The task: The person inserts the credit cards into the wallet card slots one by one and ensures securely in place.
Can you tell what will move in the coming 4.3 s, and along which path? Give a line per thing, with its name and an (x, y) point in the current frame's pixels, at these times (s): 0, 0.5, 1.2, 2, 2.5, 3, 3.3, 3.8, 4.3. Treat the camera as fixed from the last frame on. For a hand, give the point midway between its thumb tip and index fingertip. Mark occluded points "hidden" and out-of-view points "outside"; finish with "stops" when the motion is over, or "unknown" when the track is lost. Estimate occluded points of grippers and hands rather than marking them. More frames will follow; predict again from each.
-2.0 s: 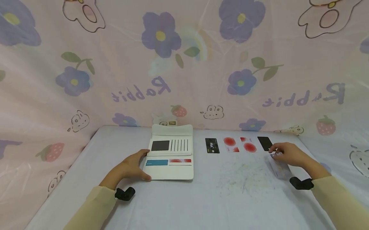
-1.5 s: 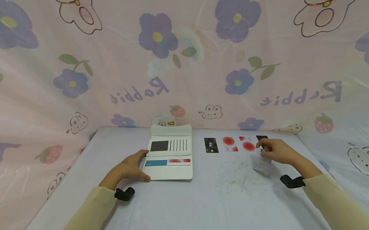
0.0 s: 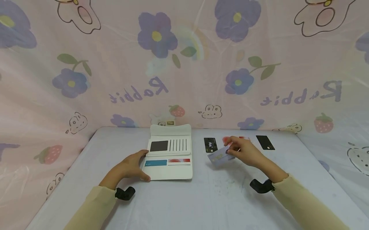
pale lavender credit card: (221, 157) (210, 155) (192, 155) (181, 155) (181, 154) (181, 155) stops
right hand: (229, 151) (219, 152) (202, 153) (192, 155) (191, 155) (190, 157) stops

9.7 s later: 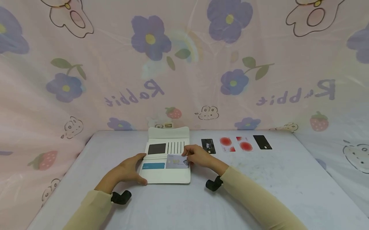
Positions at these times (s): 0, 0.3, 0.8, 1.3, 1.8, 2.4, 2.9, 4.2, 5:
right hand: (187, 160) (187, 160) (186, 160) (185, 162) (184, 164) (184, 165) (184, 165) (184, 166) (184, 169)

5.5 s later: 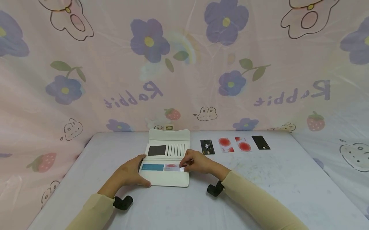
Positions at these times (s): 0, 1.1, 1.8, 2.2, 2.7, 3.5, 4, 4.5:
right hand: (183, 170) (188, 162) (206, 147) (207, 147) (207, 147) (206, 146) (208, 142) (209, 137)

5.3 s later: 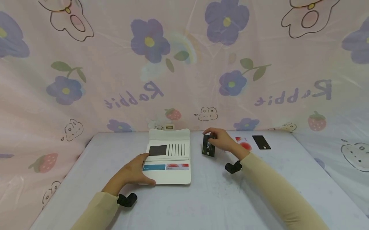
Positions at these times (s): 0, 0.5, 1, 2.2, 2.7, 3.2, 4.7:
black VIP card: (209, 146) (204, 147) (190, 144) (179, 149) (178, 149) (178, 150) (175, 149)
right hand: (208, 138) (205, 138) (198, 137) (187, 146) (186, 147) (186, 148) (184, 150)

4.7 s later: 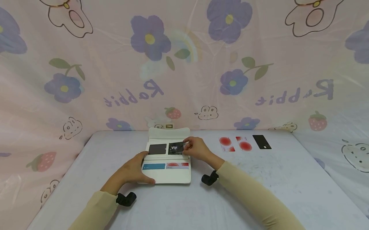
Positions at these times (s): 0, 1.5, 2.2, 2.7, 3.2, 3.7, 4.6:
black VIP card: (175, 148) (166, 149) (163, 149) stops
right hand: (184, 149) (176, 150) (173, 150) (172, 151) (172, 150) (175, 147) (192, 145)

